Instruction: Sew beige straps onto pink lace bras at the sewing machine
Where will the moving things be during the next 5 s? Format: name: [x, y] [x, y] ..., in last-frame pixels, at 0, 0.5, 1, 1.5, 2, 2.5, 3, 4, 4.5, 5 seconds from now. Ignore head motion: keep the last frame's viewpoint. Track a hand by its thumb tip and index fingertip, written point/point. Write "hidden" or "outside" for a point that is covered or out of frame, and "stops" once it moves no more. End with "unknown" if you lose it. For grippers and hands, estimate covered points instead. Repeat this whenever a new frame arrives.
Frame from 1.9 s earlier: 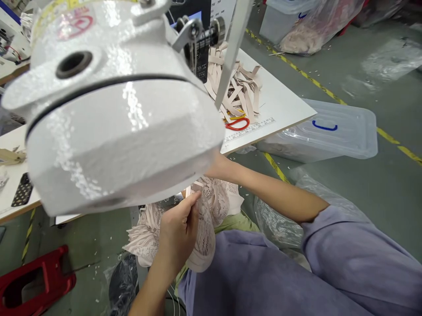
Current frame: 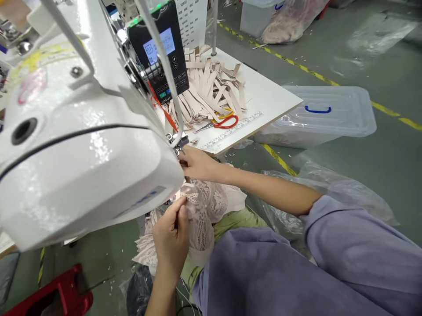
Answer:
pink lace bra: [201, 218] [198, 218] [196, 217] [194, 217] [193, 211] [193, 211] [189, 212] [196, 214] [243, 249] [216, 213]
beige strap: [188, 187] [186, 191] [184, 187] [187, 188] hidden hidden hidden hidden [270, 173] [232, 175]
left hand: [180, 210]/[184, 199] [175, 209]/[178, 200] [175, 211]/[174, 198] [175, 208]/[177, 196] [174, 204]/[175, 194] [173, 206]/[175, 197] [165, 209]/[164, 202] [171, 214]/[175, 222] [223, 251]/[230, 264] [174, 220]/[172, 214]
right hand: [175, 169]/[174, 169] [175, 170]/[175, 169] [177, 168]/[180, 169] [176, 169]/[175, 169] [176, 165]/[177, 166] [175, 167]/[174, 166] [172, 168]/[171, 168] [174, 168]/[171, 168] [278, 137]/[289, 140] [232, 166]/[236, 172]

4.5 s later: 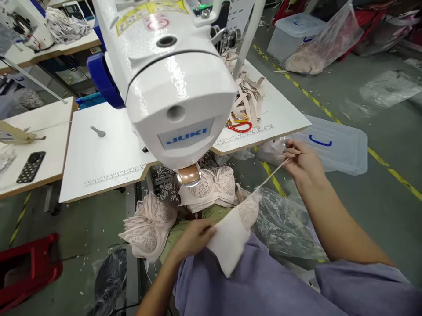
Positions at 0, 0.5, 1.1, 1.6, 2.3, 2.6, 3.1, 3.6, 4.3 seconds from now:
pink lace bra: [235, 230] [214, 199] [213, 206] [207, 215] [218, 222] [214, 221] [212, 218] [217, 209] [216, 210]
beige strap: [274, 173] [239, 167] [206, 201] [203, 202] [201, 209] [202, 206] [199, 200] [210, 193] [210, 193]
left hand: [217, 228]/[221, 240] [175, 197]/[173, 193] [202, 204]/[203, 208] [193, 207]/[196, 202] [197, 212]/[195, 217] [200, 203]/[199, 203] [195, 200]/[198, 199] [200, 201]/[202, 200] [199, 197]/[201, 201]
right hand: [289, 142]/[299, 145] [241, 159]/[244, 165] [208, 205]/[203, 202] [209, 207]/[207, 207] [206, 215]/[205, 220] [207, 212]/[203, 215] [205, 202]/[200, 205] [210, 194]/[206, 198] [208, 197]/[203, 197]

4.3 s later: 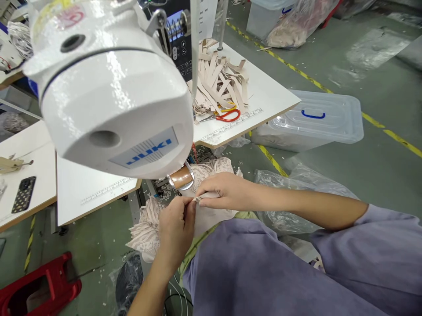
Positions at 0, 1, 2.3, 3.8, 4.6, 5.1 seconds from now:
pink lace bra: [211, 213] [202, 199] [206, 182] [189, 241] [193, 213] [201, 213]
beige strap: [203, 197] [180, 180] hidden [162, 204] [175, 199] [180, 196]
left hand: [192, 203]/[196, 206] [174, 195]/[178, 181] [178, 187]/[180, 175] [157, 214]/[165, 215] [171, 208]/[177, 207] [177, 198]/[181, 206]
right hand: [200, 202]/[196, 202] [186, 179]/[180, 175] [188, 163]/[175, 160] [178, 238]/[174, 225] [182, 209]/[179, 203] [189, 191]/[184, 192]

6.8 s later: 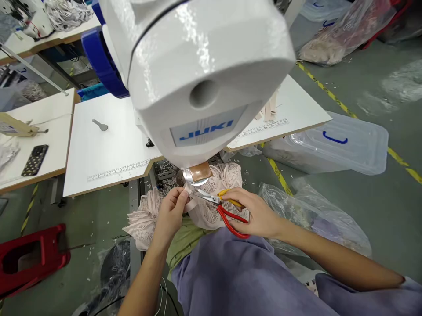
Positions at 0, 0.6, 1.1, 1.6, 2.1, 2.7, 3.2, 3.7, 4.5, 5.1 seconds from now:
pink lace bra: [210, 209] [207, 208] [217, 208] [223, 213] [223, 182] [220, 178] [217, 181] [207, 185] [216, 183] [230, 198]
red and yellow scissors: [226, 209] [223, 204] [239, 126] [248, 117] stops
beige strap: [190, 198] [190, 198] [195, 200] [218, 186] [203, 167] hidden hidden hidden hidden [270, 224]
left hand: [187, 190]/[190, 200] [185, 190]/[188, 196] [185, 192]/[189, 188] [215, 198]/[212, 209] [201, 183]/[201, 173] [195, 177]/[195, 169] [189, 177]/[188, 173] [185, 178]/[187, 175] [187, 176]/[189, 172] [211, 208]/[214, 210]
right hand: [229, 217]/[220, 200] [225, 208]/[216, 198] [240, 132]/[238, 125] [225, 201]/[210, 199] [207, 151]/[209, 150] [201, 146]/[198, 143] unknown

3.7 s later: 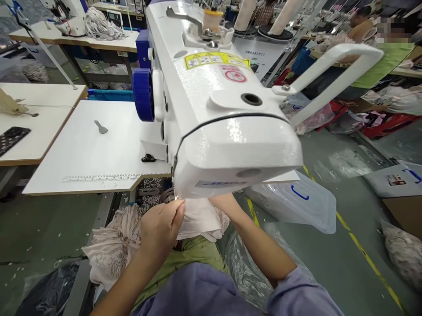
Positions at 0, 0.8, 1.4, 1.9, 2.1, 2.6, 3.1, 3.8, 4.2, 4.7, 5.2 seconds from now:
pink lace bra: [200, 218] [210, 218] [220, 237] [228, 249] [213, 259] [243, 284] [213, 247] [223, 249] [216, 243] [212, 238] [213, 232]
beige strap: hidden hidden [254, 274] [245, 313] [182, 235] hidden hidden hidden hidden hidden hidden
beige strap: hidden hidden hidden hidden hidden hidden [250, 188] [209, 220] [208, 197] [205, 204] hidden
left hand: [181, 205]/[182, 202] [184, 204]/[185, 199] [199, 244]/[201, 246] [211, 288]/[218, 308] [191, 286]/[200, 290] [243, 265]/[230, 271] [200, 233]/[188, 245] [206, 240]/[205, 239] [195, 219]/[201, 208] [197, 214]/[202, 209] [199, 204]/[202, 198]
right hand: [198, 183]/[195, 184] [205, 179]/[199, 179] [216, 282]/[214, 285] [234, 246]/[221, 237] [252, 248]/[243, 242] [245, 194]/[244, 192] [249, 183]/[243, 187] [214, 226]/[204, 227] [211, 185]/[209, 188] [198, 175]/[196, 175] unknown

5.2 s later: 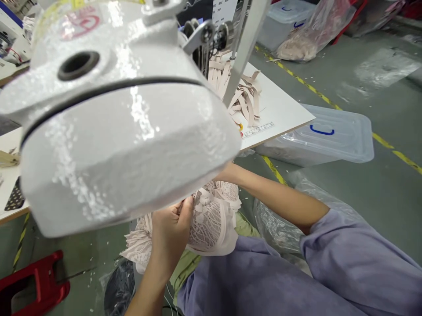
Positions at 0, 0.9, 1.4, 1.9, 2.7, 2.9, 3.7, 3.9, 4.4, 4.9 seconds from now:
pink lace bra: [212, 224] [211, 215] [211, 210] [210, 208] [216, 205] [218, 204] [209, 203] [210, 203] [212, 204] [217, 235]
left hand: [191, 199]/[194, 191] [189, 200]/[190, 193] [184, 204]/[187, 197] [181, 207]/[178, 197] [204, 208]/[193, 188] [204, 206]/[194, 186] [187, 200]/[171, 187] [192, 199]/[171, 186] [197, 197]/[173, 185] [206, 225]/[204, 233]

